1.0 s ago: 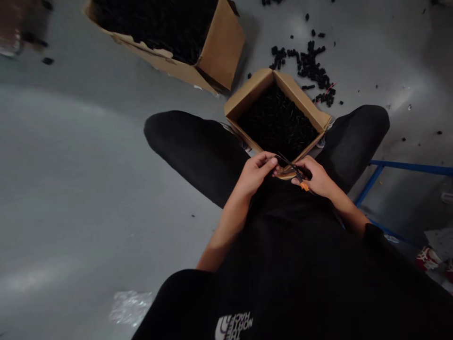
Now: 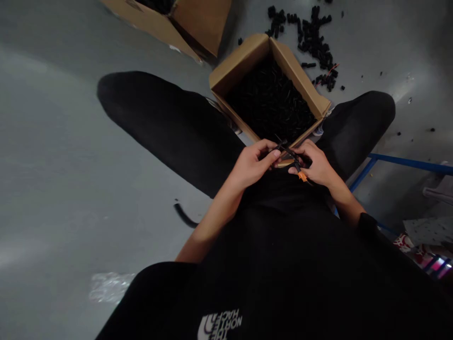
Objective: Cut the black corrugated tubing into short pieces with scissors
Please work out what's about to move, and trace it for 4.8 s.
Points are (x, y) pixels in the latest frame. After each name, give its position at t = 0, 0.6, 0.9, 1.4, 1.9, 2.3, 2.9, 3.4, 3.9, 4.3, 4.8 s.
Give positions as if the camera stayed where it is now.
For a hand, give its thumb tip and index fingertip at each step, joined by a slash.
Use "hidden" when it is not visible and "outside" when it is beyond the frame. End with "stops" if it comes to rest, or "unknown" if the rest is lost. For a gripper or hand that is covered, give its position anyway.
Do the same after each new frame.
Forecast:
black and orange scissors: (296, 162) (300, 169) (299, 170) (301, 162) (299, 160) (299, 160) (299, 163) (300, 166) (302, 168) (297, 160) (312, 135)
long black corrugated tube: (251, 184) (261, 175) (264, 175) (251, 171) (259, 173) (257, 168) (255, 178) (253, 178) (250, 182) (258, 171) (225, 154)
left hand: (285, 151)/(279, 156) (283, 156)/(271, 169) (286, 159)/(275, 175) (268, 137)/(263, 142) (277, 135)/(273, 139) (275, 133)/(274, 147) (288, 146)/(277, 159) (284, 147)/(278, 164) (280, 150)/(281, 166) (287, 146)/(279, 158) (229, 81)/(229, 102)
right hand: (287, 172)/(291, 156) (291, 184)/(294, 164) (292, 182)/(292, 163) (292, 171)/(294, 155) (289, 169)/(293, 156) (288, 167)/(293, 155) (287, 170)/(292, 155) (289, 178)/(293, 158) (291, 180)/(295, 161) (287, 169)/(293, 155) (301, 139)/(306, 130)

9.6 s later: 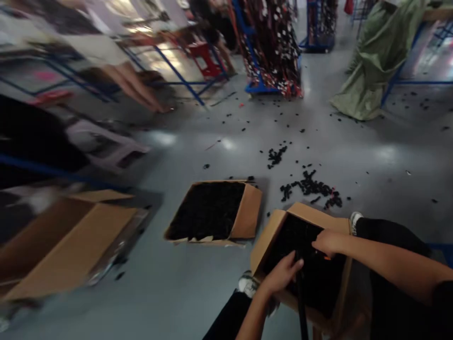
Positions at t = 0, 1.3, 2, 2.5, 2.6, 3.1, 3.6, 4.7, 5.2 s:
black and orange scissors: hidden (304, 250) (306, 261) (309, 272) (308, 266) (305, 259) (305, 258) (317, 272) (320, 270)
long black corrugated tube: hidden (282, 304) (278, 317) (272, 329) (274, 326) (279, 327) (282, 330) (274, 329) (280, 335)

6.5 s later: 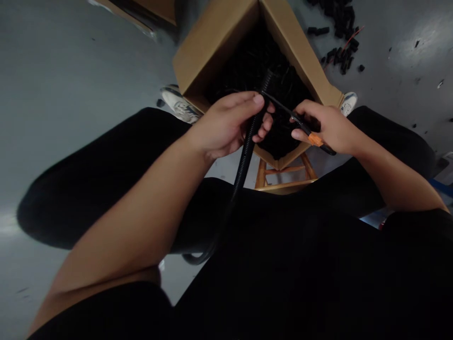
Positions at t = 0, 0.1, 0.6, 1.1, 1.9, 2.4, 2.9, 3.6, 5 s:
black and orange scissors: (301, 124) (301, 129) (300, 141) (293, 129) (296, 133) (299, 143) (297, 136) hidden (296, 126)
long black corrugated tube: (239, 184) (232, 186) (223, 187) (223, 194) (239, 190) (218, 189) (220, 189) (225, 190) (238, 185)
left hand: (271, 96)/(269, 111) (280, 108)/(274, 122) (273, 128)/(266, 144) (277, 118)/(267, 126) (267, 92)/(270, 106) (283, 125)/(277, 140) (285, 124)/(272, 133) (260, 95)/(257, 112) (257, 80)/(271, 96)
right hand: (288, 136)/(290, 123) (286, 140)/(286, 123) (285, 151)/(278, 133) (278, 139)/(282, 130) (283, 146)/(282, 137) (284, 145)/(279, 127) (281, 144)/(280, 124) unknown

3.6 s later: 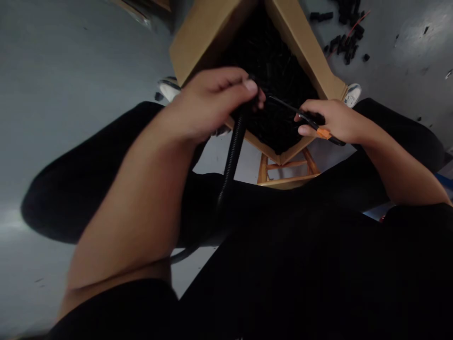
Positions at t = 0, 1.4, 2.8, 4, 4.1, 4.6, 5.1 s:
black and orange scissors: hidden (300, 118) (298, 121) (304, 122) (304, 127) (305, 130) (305, 122)
long black corrugated tube: (228, 184) (241, 180) (230, 184) (248, 184) (249, 184) (254, 184) (242, 180)
left hand: (262, 85)/(259, 103) (258, 68)/(273, 86) (281, 101)/(278, 118) unknown

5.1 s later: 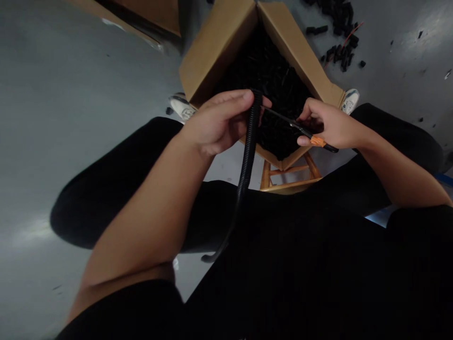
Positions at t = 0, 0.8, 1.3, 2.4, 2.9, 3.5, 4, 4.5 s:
black and orange scissors: (302, 129) (298, 132) (300, 124) (293, 125) (296, 128) (300, 127) (297, 126) (294, 125)
long black corrugated tube: (243, 186) (243, 183) (227, 181) (234, 192) (247, 185) (237, 181) (233, 184) (231, 188)
left hand: (258, 92)/(267, 106) (262, 97)/(272, 109) (280, 107)/(275, 119) (275, 124)/(267, 122) (263, 94)/(265, 101) (278, 112)/(278, 123) (285, 113)/(272, 126) (277, 124)/(269, 123)
right hand: (294, 144)/(300, 124) (291, 147)/(296, 127) (289, 135)/(293, 111) (283, 139)/(294, 124) (288, 144)/(297, 123) (287, 139)/(299, 115) (283, 138)/(298, 120) (284, 138)/(298, 123)

